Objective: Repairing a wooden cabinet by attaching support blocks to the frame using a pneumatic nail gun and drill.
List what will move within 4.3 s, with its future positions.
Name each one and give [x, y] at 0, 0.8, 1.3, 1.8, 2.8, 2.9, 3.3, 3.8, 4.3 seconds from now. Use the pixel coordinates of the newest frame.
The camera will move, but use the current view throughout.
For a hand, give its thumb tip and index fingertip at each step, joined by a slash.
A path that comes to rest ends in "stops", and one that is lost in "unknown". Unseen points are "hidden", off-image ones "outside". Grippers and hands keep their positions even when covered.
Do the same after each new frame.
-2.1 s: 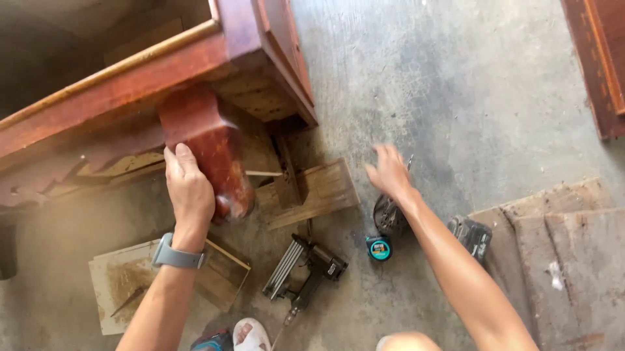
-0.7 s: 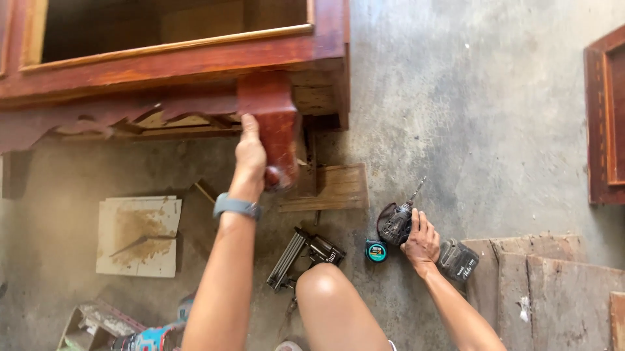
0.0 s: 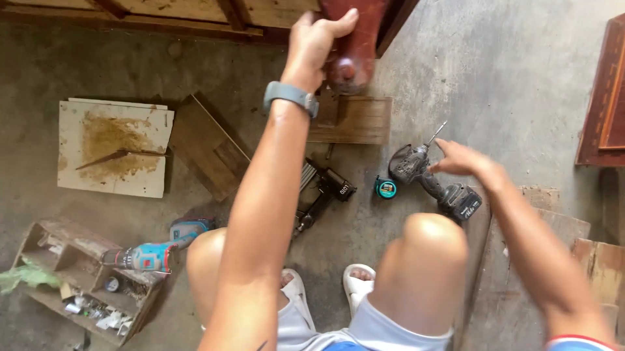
black pneumatic nail gun: [322, 190] [321, 194] [463, 125] [392, 25] [356, 22] [354, 20] [365, 25] [368, 19] [378, 24]
left hand: [357, 14]/[315, 12] [337, 25]/[319, 20] [343, 41]/[342, 41] [343, 40]/[341, 41] [353, 46]/[340, 41] [354, 48]/[338, 42] [352, 58]/[304, 47] [340, 60]/[284, 49] [336, 60]/[276, 49]
right hand: [428, 171]/[435, 139] [368, 198]/[372, 200] [448, 120]/[456, 126] [381, 43]/[385, 29] [352, 47]/[357, 48] [349, 49]/[355, 53] [358, 49]/[362, 53] [374, 43]/[375, 60] [390, 30]/[389, 51]

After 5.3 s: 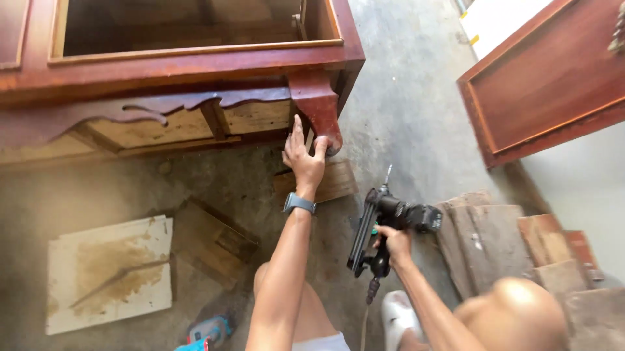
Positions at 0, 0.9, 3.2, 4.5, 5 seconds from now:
black pneumatic nail gun: [376, 229] [320, 250] [306, 247] stops
left hand: [327, 137]/[295, 117] [321, 148]/[317, 114] [298, 308]/[285, 290] outside outside
right hand: [376, 226]/[376, 235] [315, 254]/[317, 256] unknown

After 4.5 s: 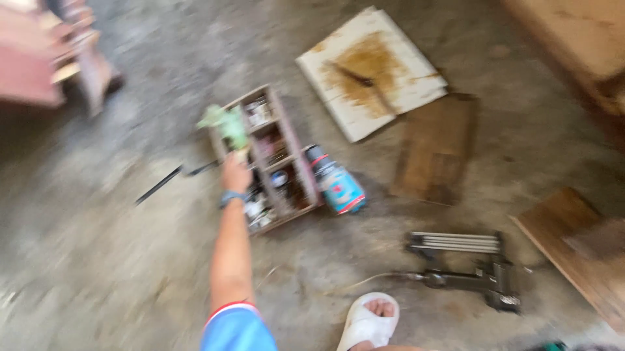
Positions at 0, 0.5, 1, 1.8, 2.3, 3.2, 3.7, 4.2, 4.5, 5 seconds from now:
small pale wooden block: [241, 155] [229, 162] outside outside outside outside outside outside outside outside
left hand: [242, 165]/[237, 153] [271, 159]/[259, 156] [606, 210]/outside outside outside outside outside outside outside outside

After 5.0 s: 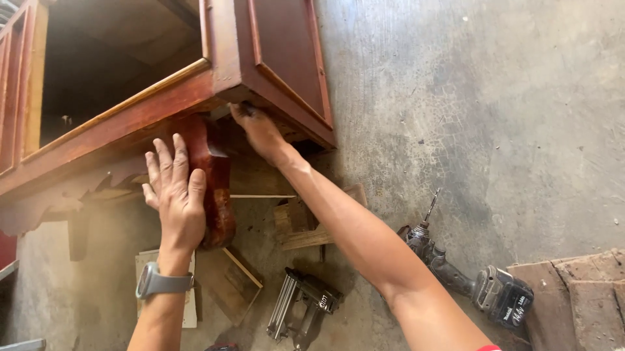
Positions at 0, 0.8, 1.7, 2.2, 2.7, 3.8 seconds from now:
small pale wooden block: [221, 111] [227, 101] [195, 123] [161, 144] [256, 184] [301, 223]
left hand: [202, 170]/[178, 136] [213, 128]/[170, 93] [207, 160]/[162, 139] [230, 208]/[165, 155] [236, 189]/[166, 159] [205, 188]/[205, 197]
right hand: [228, 98]/[230, 101] [233, 109]/[237, 111] [239, 99]/[236, 100] [236, 92]/[243, 102] [294, 154]/[299, 158] [465, 280]/[455, 224]

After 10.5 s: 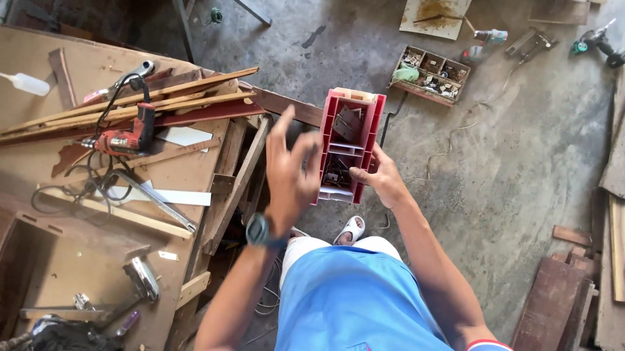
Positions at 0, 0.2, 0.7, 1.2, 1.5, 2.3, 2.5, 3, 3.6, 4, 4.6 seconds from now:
pink plastic hardware box: [347, 146] [345, 141] [324, 143] [440, 161] [556, 162] outside outside outside outside outside outside
left hand: [324, 146]/[325, 137] [332, 176]/[333, 171] [315, 168]/[321, 166] [383, 182]/[382, 180] [468, 176]/[472, 178] outside outside outside [537, 21]/[537, 20] [508, 20]/[508, 19] [510, 15]/[508, 12]
right hand: [345, 170]/[355, 134] [347, 163]/[354, 128] [332, 162]/[334, 132] [400, 179]/[417, 150] [486, 181]/[504, 166] outside outside outside outside [526, 5]/[524, 11] [567, 29]/[562, 24]

